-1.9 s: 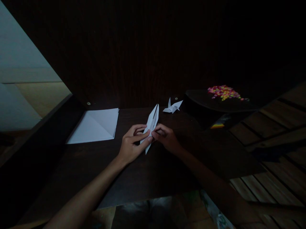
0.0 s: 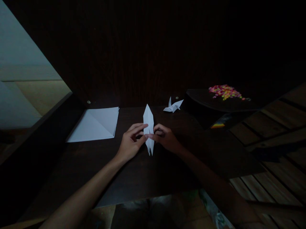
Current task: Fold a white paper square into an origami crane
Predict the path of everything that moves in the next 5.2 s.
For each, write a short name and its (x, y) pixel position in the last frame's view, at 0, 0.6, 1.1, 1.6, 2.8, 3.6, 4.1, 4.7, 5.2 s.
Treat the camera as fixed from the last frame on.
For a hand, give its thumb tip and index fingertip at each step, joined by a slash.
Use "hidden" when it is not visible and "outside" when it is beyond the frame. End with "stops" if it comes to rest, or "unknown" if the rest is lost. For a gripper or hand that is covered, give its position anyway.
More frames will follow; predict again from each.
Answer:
partly folded white origami paper: (149, 130) (147, 127) (146, 125) (145, 122) (145, 120) (151, 130) (151, 136) stops
left hand: (149, 136)/(149, 126) (151, 140)/(147, 121) (148, 135)/(143, 117) (150, 136)/(139, 126) (148, 134)/(141, 125) (150, 141)/(149, 127) (151, 140)/(150, 131) (152, 138)/(150, 131) (150, 136)/(145, 128)
right hand: (149, 136)/(154, 134) (150, 134)/(155, 137) (151, 133)/(153, 138) (151, 132)/(153, 130) (147, 140)/(150, 133) (156, 128)/(159, 125) (152, 133)/(155, 132) (152, 132)/(157, 131) (153, 130)/(159, 126)

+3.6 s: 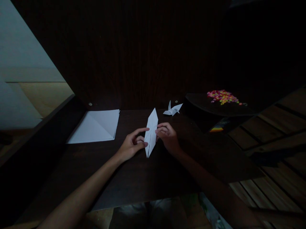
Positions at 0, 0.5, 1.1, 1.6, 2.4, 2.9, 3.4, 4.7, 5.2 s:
partly folded white origami paper: (151, 132) (151, 138) (151, 141) (150, 140) (149, 140) (146, 138) (146, 139) (150, 139) (149, 139)
left hand: (150, 144)/(149, 130) (151, 143)/(150, 134) (151, 141)/(150, 133) (150, 139)/(145, 131) (148, 138)/(147, 136) (145, 135)/(145, 130) (145, 137)/(143, 130) (145, 140)/(146, 134) (146, 142)/(146, 134)
right hand: (156, 131)/(158, 128) (152, 136)/(155, 134) (152, 134)/(157, 134) (153, 133)/(158, 129) (153, 135)/(156, 134) (152, 138)/(152, 132) (151, 136)/(150, 134) (154, 141)/(151, 131) (153, 138)/(151, 132)

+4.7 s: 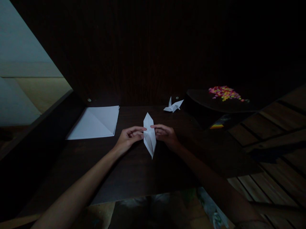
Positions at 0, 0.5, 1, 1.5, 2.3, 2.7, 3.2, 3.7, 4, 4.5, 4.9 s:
left hand: (145, 136)/(146, 131) (146, 138)/(146, 130) (146, 136)/(146, 131) (148, 137)/(145, 129) (150, 135)/(145, 130) (150, 134)/(146, 131) (153, 139)/(148, 135) (150, 134)/(146, 136) stops
right hand: (154, 137)/(151, 128) (153, 134)/(152, 129) (154, 133)/(152, 129) (154, 131)/(152, 125) (152, 133)/(153, 129) (151, 135)/(153, 129) (150, 135)/(154, 126) (150, 135)/(150, 131) (150, 134)/(152, 135) stops

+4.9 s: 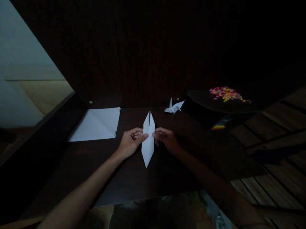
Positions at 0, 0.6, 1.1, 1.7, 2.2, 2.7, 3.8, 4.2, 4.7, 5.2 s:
left hand: (150, 136)/(147, 135) (150, 135)/(148, 132) (150, 135)/(149, 134) (150, 136)/(145, 132) (147, 135)/(148, 132) (147, 137)/(147, 127) (151, 137)/(148, 139) (151, 135)/(146, 136) (148, 134)/(148, 134) (146, 137)/(148, 132)
right hand: (152, 135)/(154, 136) (154, 135)/(154, 138) (152, 137)/(153, 137) (152, 133)/(154, 135) (153, 133)/(155, 128) (155, 139)/(150, 131) (157, 134)/(158, 137) (154, 132)/(155, 134) (154, 132)/(155, 127) (157, 136)/(155, 131)

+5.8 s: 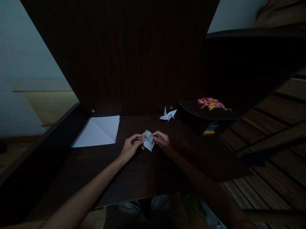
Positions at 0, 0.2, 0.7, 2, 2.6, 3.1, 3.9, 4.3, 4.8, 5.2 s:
left hand: (145, 140)/(146, 137) (145, 139)/(145, 138) (145, 139)/(145, 140) (147, 143)/(145, 147) (147, 143)/(147, 142) (147, 146)/(149, 141) (146, 144)/(148, 138) (146, 142)/(142, 131) (146, 142)/(143, 136) (146, 143)/(144, 142)
right hand: (153, 138)/(151, 137) (152, 137)/(151, 138) (152, 137)/(153, 140) (153, 149)/(146, 141) (150, 145)/(149, 138) (149, 143)/(150, 136) (149, 143)/(153, 143) (151, 139)/(152, 136) (150, 140)/(152, 136) (152, 143)/(148, 143)

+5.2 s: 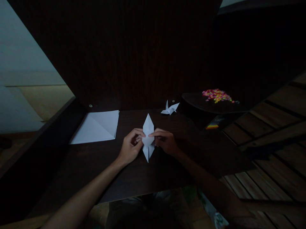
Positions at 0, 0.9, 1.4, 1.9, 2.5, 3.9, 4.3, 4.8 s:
partly folded white origami paper: (148, 138) (149, 142) (149, 145) (148, 144) (148, 140) (149, 142) (149, 144) (147, 138)
left hand: (147, 139)/(145, 138) (148, 137)/(148, 134) (144, 138)/(148, 138) (145, 137)/(148, 139) (149, 140)/(149, 134) (148, 136)/(145, 135) (152, 142)/(148, 133) (148, 137)/(142, 125)
right hand: (153, 139)/(149, 138) (152, 137)/(150, 135) (156, 137)/(153, 139) (151, 140)/(151, 140) (151, 139)/(152, 132) (152, 134)/(153, 132) (150, 138)/(155, 127) (150, 140)/(148, 129)

